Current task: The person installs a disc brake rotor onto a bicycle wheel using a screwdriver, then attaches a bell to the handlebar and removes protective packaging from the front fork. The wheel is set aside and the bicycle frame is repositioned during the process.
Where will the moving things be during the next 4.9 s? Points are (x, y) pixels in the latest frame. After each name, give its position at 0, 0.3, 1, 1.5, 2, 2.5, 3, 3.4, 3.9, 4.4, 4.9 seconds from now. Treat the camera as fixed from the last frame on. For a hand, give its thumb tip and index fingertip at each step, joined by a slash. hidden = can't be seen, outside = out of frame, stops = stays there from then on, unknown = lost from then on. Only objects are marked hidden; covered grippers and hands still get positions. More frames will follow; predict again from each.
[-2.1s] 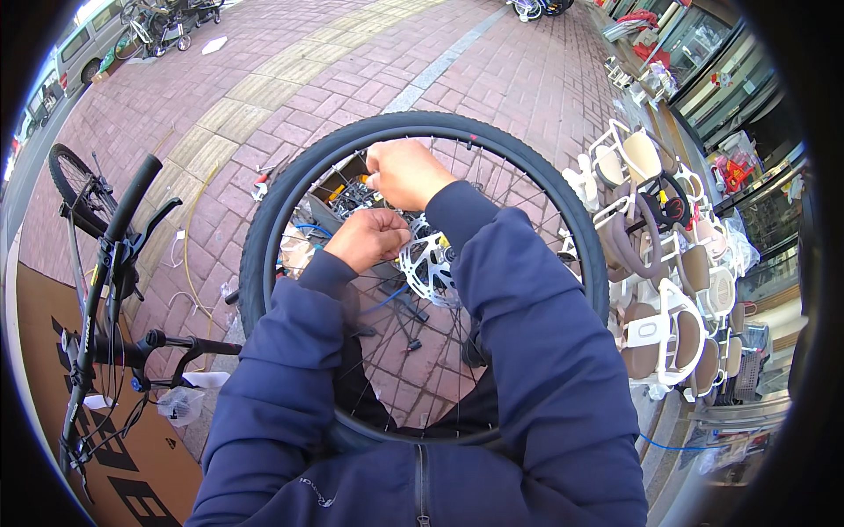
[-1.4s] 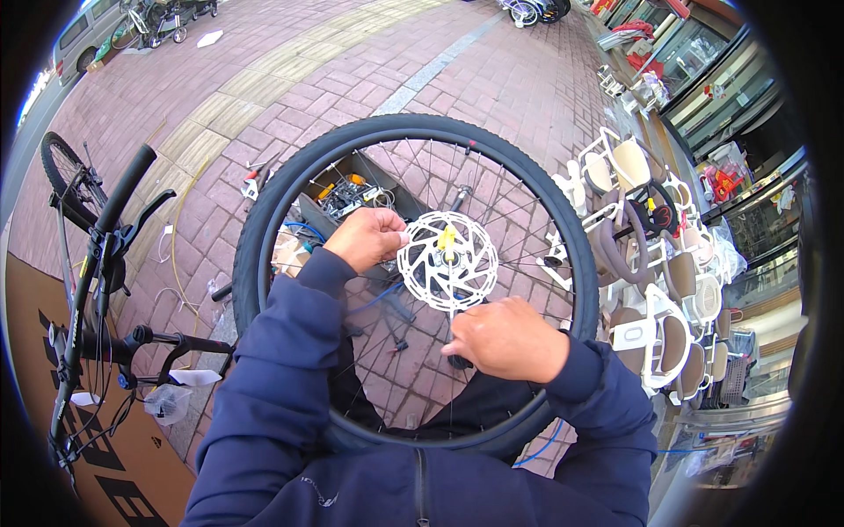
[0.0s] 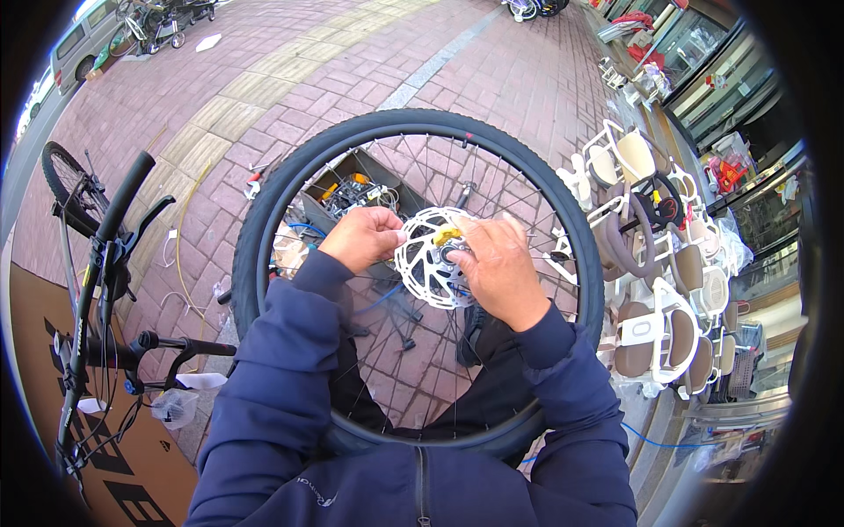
yellow-handled T-shaped screwdriver: (450, 236) (458, 215) (452, 247) (454, 246) (450, 249) (449, 256) (439, 247) (446, 246) (448, 255) (451, 244) (446, 253)
right hand: (458, 247)/(466, 230) (459, 223)/(457, 214) (456, 253)/(456, 242) (462, 250)/(454, 242) (462, 250)/(449, 239) (484, 345)/(472, 305) (376, 304)/(381, 300) (469, 174)/(482, 186) (428, 361)/(454, 336) (436, 165)/(448, 167) (502, 336)/(516, 332)

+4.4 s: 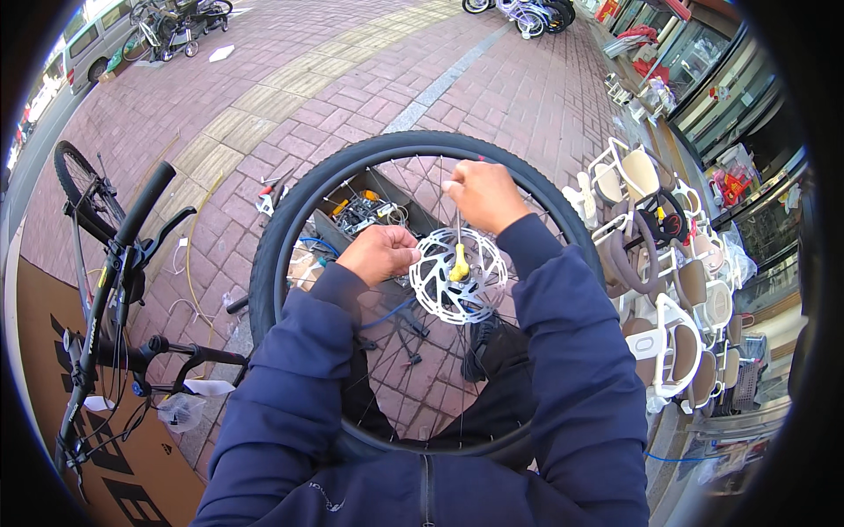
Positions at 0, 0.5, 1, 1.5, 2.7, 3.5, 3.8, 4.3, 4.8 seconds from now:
yellow-handled T-shaped screwdriver: (459, 262) (454, 271) (442, 267) (450, 261) (455, 271) (479, 270) (476, 269) (472, 276) (472, 282)
right hand: (446, 186)/(457, 187) (507, 350)/(520, 347) (361, 324)/(372, 310) (487, 204)/(500, 213) (452, 271)/(463, 274) (487, 274)/(488, 276) (483, 275)/(485, 274) (482, 287)/(474, 274) (494, 375)/(487, 332)

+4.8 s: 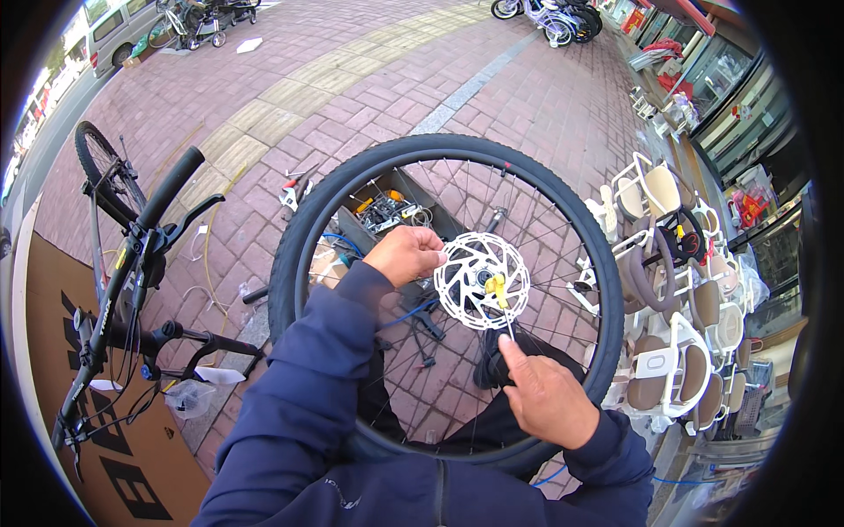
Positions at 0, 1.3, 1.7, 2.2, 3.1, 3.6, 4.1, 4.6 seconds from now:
yellow-handled T-shaped screwdriver: (497, 289) (495, 284) (503, 282) (497, 287) (522, 284) (512, 282) (509, 285) (496, 288)
left hand: (445, 258)/(442, 259) (446, 261)/(445, 259) (448, 259)/(447, 259) (447, 258)/(444, 258) (462, 262)/(459, 258) (458, 258)/(456, 255) (458, 259)/(456, 256) (445, 257)/(443, 258)
right hand: (511, 382)/(508, 339) (443, 355)/(463, 339) (510, 206)/(517, 209) (500, 394)/(525, 384) (533, 213)/(534, 216) (509, 297)/(521, 251) (495, 299)/(526, 276) (499, 293)/(498, 282)

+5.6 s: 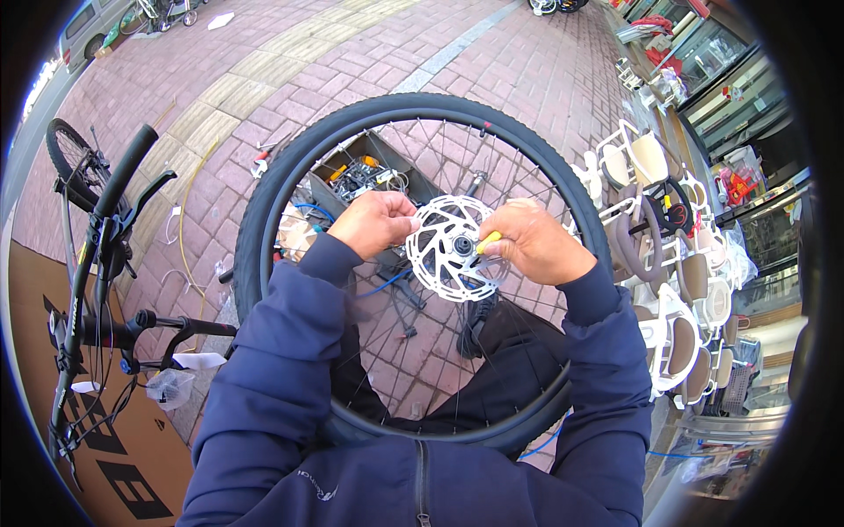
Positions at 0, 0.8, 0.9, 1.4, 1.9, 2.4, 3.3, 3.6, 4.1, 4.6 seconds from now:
yellow-handled T-shaped screwdriver: (489, 241) (492, 247) (498, 251) (484, 253) (455, 266) (474, 265) (467, 259) (483, 243) (474, 252) (485, 249)
right hand: (487, 252)/(485, 242) (485, 260)/(503, 253) (511, 272)/(524, 264) (463, 348)/(457, 330) (435, 316)/(455, 282) (464, 301)/(461, 283) (440, 276)/(462, 255) (461, 242)/(492, 242) (472, 232)/(474, 243) (470, 235)/(481, 244)

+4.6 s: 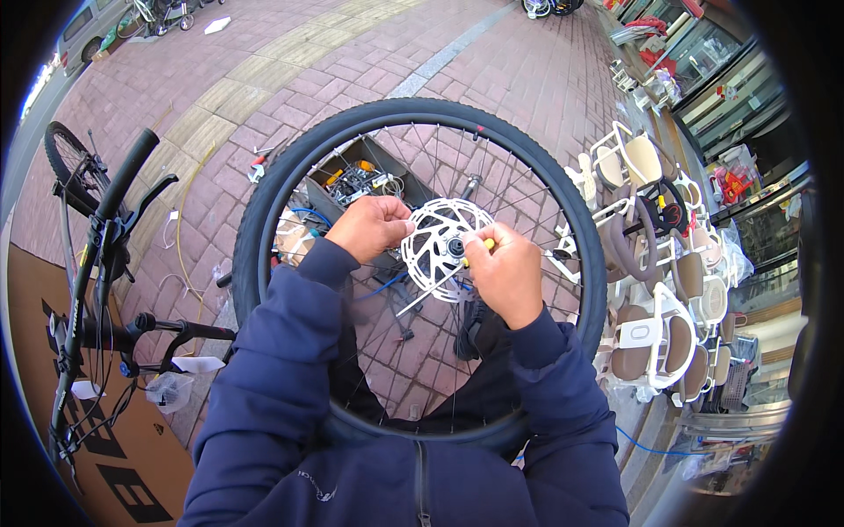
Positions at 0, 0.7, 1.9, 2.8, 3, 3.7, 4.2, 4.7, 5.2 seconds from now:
yellow-handled T-shaped screwdriver: (480, 250) (478, 236) (478, 229) (484, 223) (487, 205) (475, 211) stops
right hand: (465, 237)/(475, 246) (471, 254)/(469, 227) (468, 239)/(473, 228) (473, 218)/(490, 220) (473, 206)/(487, 213) (464, 217)/(472, 216) (456, 225)/(470, 220) (457, 220)/(469, 217) (455, 217)/(465, 220)

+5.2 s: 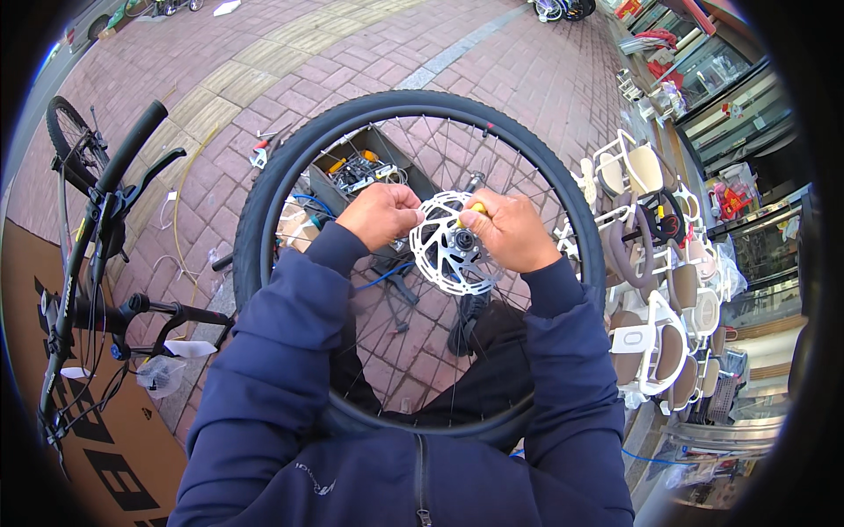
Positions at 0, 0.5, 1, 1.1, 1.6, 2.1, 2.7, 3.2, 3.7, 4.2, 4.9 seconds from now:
yellow-handled T-shaped screwdriver: (477, 209) (468, 214) (465, 219) (465, 219) (463, 218) (478, 225) (464, 235) (459, 239) (460, 242) (464, 243) (460, 236)
right hand: (464, 211)/(473, 215) (453, 224)/(462, 218) (449, 228)/(464, 220) (449, 226)/(466, 221) (449, 221)/(468, 224) (462, 232)/(467, 232) (455, 247)/(456, 236) (447, 245)/(470, 239) (463, 241)/(473, 248) (458, 262)/(466, 246) (442, 250)/(432, 246)

